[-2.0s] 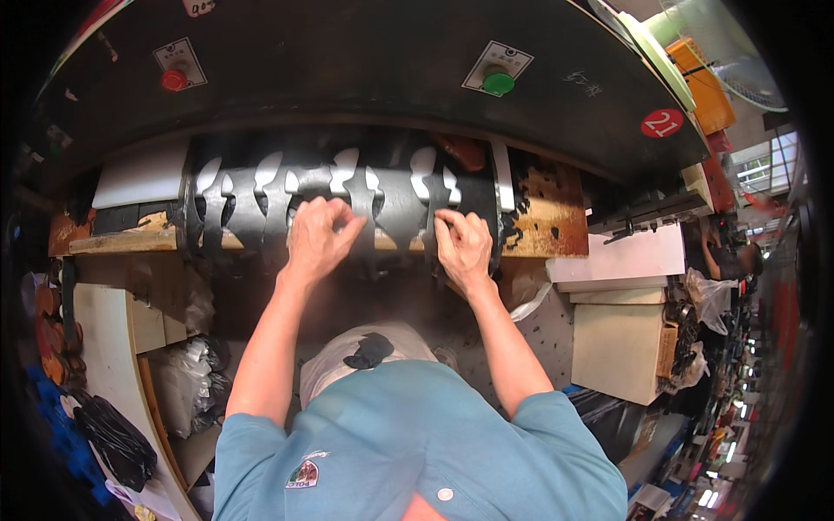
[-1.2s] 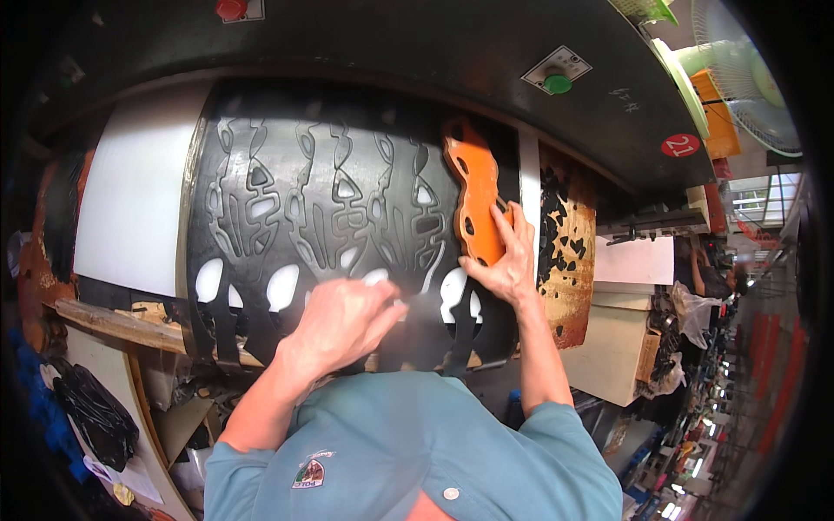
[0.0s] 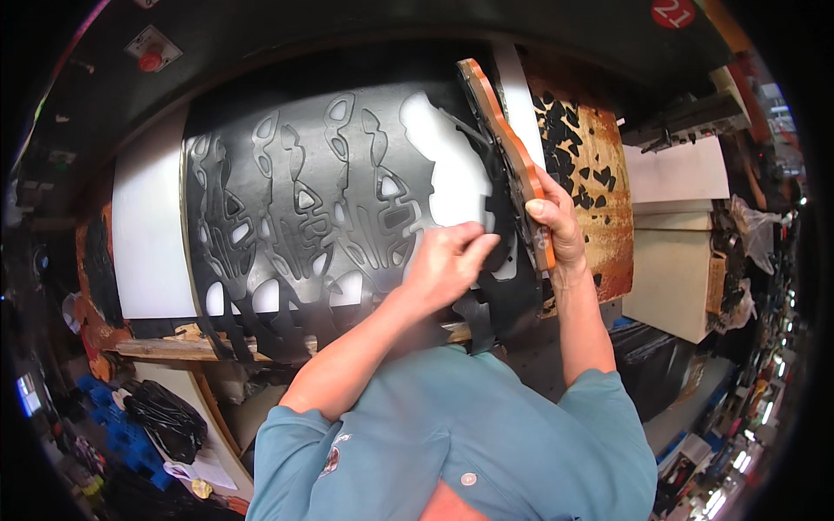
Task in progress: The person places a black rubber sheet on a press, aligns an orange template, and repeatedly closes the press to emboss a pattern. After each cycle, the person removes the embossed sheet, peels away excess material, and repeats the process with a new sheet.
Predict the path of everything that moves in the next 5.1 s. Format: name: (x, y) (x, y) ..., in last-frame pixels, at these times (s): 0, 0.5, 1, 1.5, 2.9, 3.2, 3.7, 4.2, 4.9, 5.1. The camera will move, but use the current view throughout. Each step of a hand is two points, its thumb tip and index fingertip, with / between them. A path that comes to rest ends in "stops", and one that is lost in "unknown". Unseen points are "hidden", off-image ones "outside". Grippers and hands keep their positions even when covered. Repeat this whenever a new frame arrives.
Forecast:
orange cutting die template: (508, 159) (550, 186) (533, 176) stops
bunch of black rubber cut-out pieces: hidden (460, 184) (451, 185) (450, 189) (326, 166) (216, 209) (196, 212) (258, 228) (233, 249) (232, 247)
left hand: (491, 242)/(476, 256) (435, 230)/(439, 243) (450, 243)/(457, 250) (433, 246)/(443, 247) (250, 208)/(262, 203) (136, 249)/(148, 244) (131, 221)/(152, 211) (234, 284)/(245, 269) (220, 298)/(234, 283) (220, 301)/(231, 285)
right hand: (531, 207)/(512, 161) (530, 232)/(556, 184) (468, 259)/(472, 216) (486, 187)/(478, 194) (472, 216)/(478, 185) (467, 216)/(469, 196) (413, 236)/(397, 176) (287, 202)/(280, 186) (255, 305)/(227, 271) (248, 285)/(226, 262)

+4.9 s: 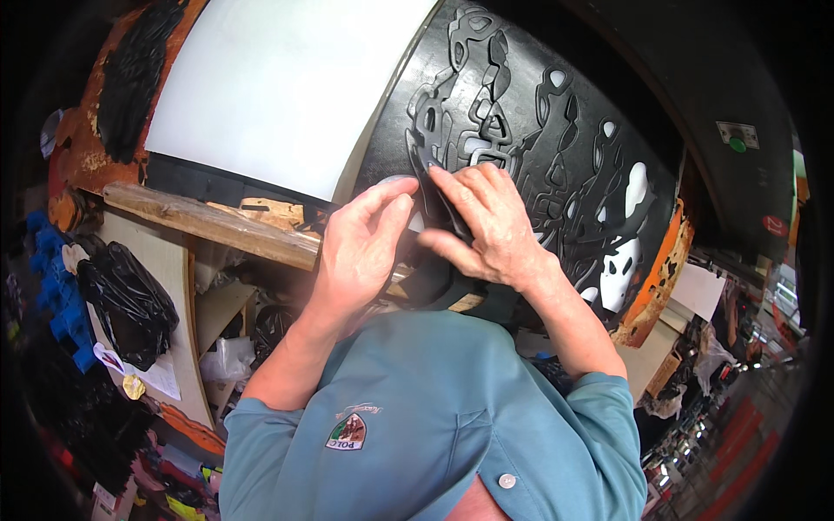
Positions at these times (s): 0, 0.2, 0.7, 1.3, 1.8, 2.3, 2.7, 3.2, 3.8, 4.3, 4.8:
bunch of black rubber cut-out pieces: (456, 150) (458, 147) (467, 146) (486, 128) (594, 107) (693, 186) (636, 159) (634, 182) (613, 180) (595, 162) (589, 176)
large black rubber sheet: (534, 169) (534, 169) (534, 169) (534, 169) (521, 184) (508, 177) (527, 179) stops
left hand: (404, 199)/(413, 185) (402, 202)/(410, 185) (456, 162)/(449, 163) (482, 154)/(466, 156) (362, 125)/(374, 145) (313, 115)/(330, 130) (446, 176)/(455, 146) (539, 193)/(535, 168) (560, 175)/(561, 165) (524, 186)/(523, 178) (498, 180)/(499, 158)
right hand: (433, 226)/(437, 171) (442, 200)/(440, 159) (463, 182)/(466, 133) (512, 133)/(490, 119) (641, 126)/(633, 116) (708, 198)/(703, 187) (681, 192)/(665, 157) (696, 217)/(687, 195) (682, 208)/(669, 165) (638, 182)/(633, 159) (619, 199)/(603, 186)

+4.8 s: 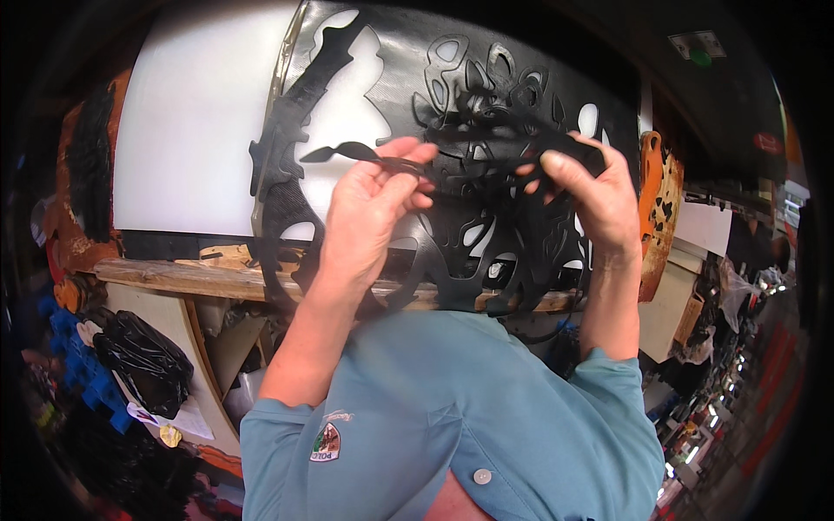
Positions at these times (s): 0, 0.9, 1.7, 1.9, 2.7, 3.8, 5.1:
bunch of black rubber cut-out pieces: (515, 137) (506, 169) (521, 167) (515, 165) (521, 158) (706, 155) (631, 189)
large black rubber sheet: (437, 163) (437, 163) (437, 163) (437, 163) (437, 163) (443, 163) (471, 170)
left hand: (412, 173)/(416, 147) (428, 210)/(428, 213) (386, 187)/(367, 184) (520, 231)/(480, 204) (455, 180)/(456, 157) (280, 144)/(296, 152) (497, 264)/(488, 259)
right hand: (556, 153)/(538, 142) (497, 212)/(493, 176) (555, 192)/(535, 211) (537, 188)/(518, 206) (558, 178)/(527, 178) (740, 172)/(737, 170) (594, 231)/(611, 210)

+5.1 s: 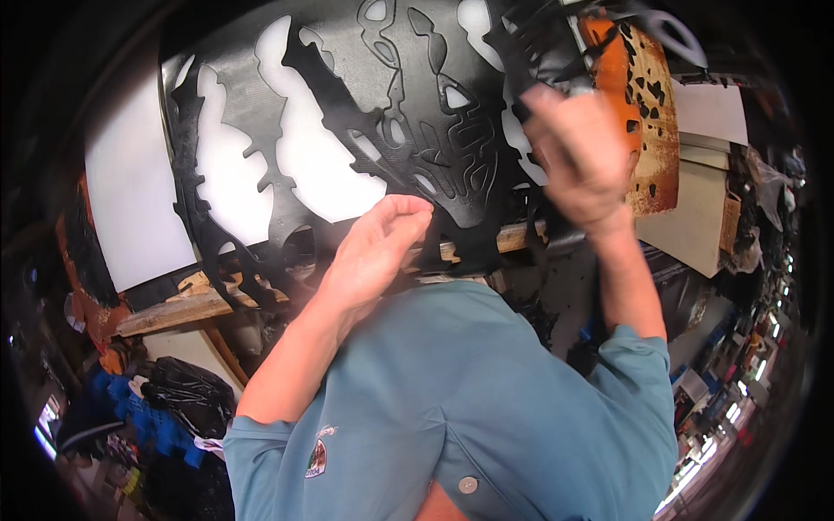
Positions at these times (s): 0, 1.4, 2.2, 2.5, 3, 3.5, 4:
bunch of black rubber cut-out pieces: (554, 59) (478, 93) (505, 86) (503, 84) (480, 98) (480, 102) (482, 95)
left hand: (426, 211)/(428, 208) (471, 124)/(453, 138) (384, 136)/(398, 104) (478, 131)/(460, 116) (458, 144)/(463, 115) (444, 145)/(449, 132) (439, 134)/(429, 163)
right hand: (535, 131)/(531, 94) (504, 101)/(473, 114) (545, 82)/(517, 89) (529, 86)/(499, 94) (494, 109)/(470, 121) (501, 105)/(475, 125) (514, 77)/(498, 94)

